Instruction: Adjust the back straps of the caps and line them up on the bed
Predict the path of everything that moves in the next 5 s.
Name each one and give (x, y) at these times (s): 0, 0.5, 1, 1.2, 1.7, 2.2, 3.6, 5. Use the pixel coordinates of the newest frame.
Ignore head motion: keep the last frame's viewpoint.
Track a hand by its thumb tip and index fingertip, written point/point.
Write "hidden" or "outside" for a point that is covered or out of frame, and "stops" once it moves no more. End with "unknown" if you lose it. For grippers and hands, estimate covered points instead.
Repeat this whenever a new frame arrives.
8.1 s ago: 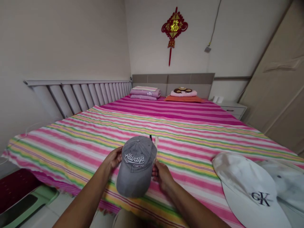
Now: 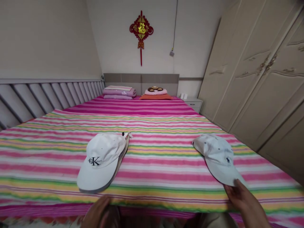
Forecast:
pale blue polo cap: (219, 157) (176, 171) (171, 197) (170, 219) outside outside outside (88, 162)
left hand: (106, 216)/(109, 200) (152, 178)/(157, 172) (151, 177)/(154, 166) (160, 190)/(162, 182) (162, 199)/(160, 198) (161, 203)/(160, 200) (153, 189)/(151, 195) (88, 127)/(87, 129)
right hand: (230, 177)/(236, 178) (188, 203)/(183, 192) (183, 209)/(183, 212) (187, 174)/(180, 170) (167, 185)/(170, 190) (164, 190)/(169, 195) (179, 169)/(182, 177) (114, 128)/(115, 129)

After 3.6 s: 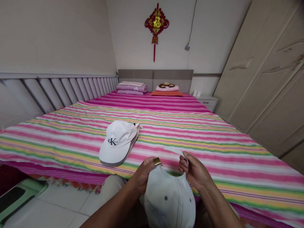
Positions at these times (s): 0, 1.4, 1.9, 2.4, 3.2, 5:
pale blue polo cap: (170, 198) (114, 143) (119, 146) stops
left hand: (160, 161)/(158, 166) (108, 113)/(107, 114) (117, 117)/(117, 120) (106, 131)/(107, 133) (110, 135)/(110, 133) (114, 133)/(116, 133)
right hand: (183, 152)/(186, 159) (128, 116)/(129, 117) (134, 120)/(133, 121) (135, 127)/(134, 133) (130, 131)/(130, 135) (127, 143)/(129, 145)

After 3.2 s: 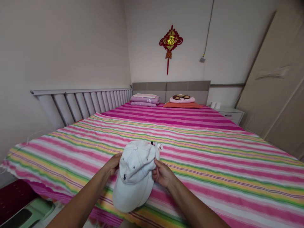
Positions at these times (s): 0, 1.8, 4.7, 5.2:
left hand: (129, 159)/(128, 156) (132, 156)/(134, 154) unknown
right hand: (153, 156)/(153, 162) (149, 173)/(151, 174) unknown

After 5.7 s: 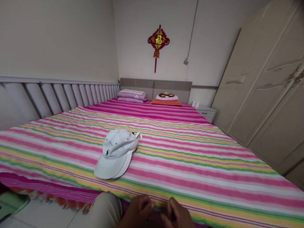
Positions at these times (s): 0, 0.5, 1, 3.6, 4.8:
pale blue polo cap: (116, 151) (116, 151) (116, 151) (125, 148) (168, 212)
left hand: (154, 203)/(149, 211) (150, 168)/(152, 193) (147, 162)/(151, 186) (124, 185)/(122, 169) (144, 180)/(147, 176)
right hand: (162, 211)/(171, 214) (192, 168)/(178, 175) (191, 169)/(178, 174) (160, 200)/(155, 202) (195, 207)/(188, 199)

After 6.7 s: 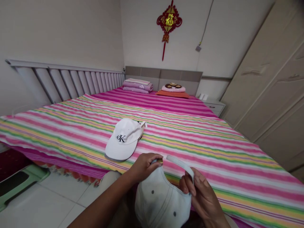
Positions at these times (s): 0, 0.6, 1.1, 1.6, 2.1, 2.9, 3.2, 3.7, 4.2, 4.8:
pale blue polo cap: (162, 201) (160, 205) (163, 208) (164, 209) (166, 210) (163, 212) stops
left hand: (160, 164)/(165, 158) (156, 164)/(161, 161) (163, 169)/(167, 164) (163, 173)/(170, 165) (165, 177)/(172, 165) (164, 179)/(164, 158) (165, 182)/(165, 158) (165, 178)/(163, 156) (165, 179)/(162, 155) (156, 154)/(168, 158)
right hand: (194, 175)/(189, 177) (197, 180)/(191, 181) (179, 175)/(181, 184) (176, 174)/(177, 184) (172, 175)/(175, 186) (170, 178)/(173, 188) (169, 176)/(171, 185) (170, 174)/(172, 187) (168, 175)/(170, 187) (170, 171)/(174, 183)

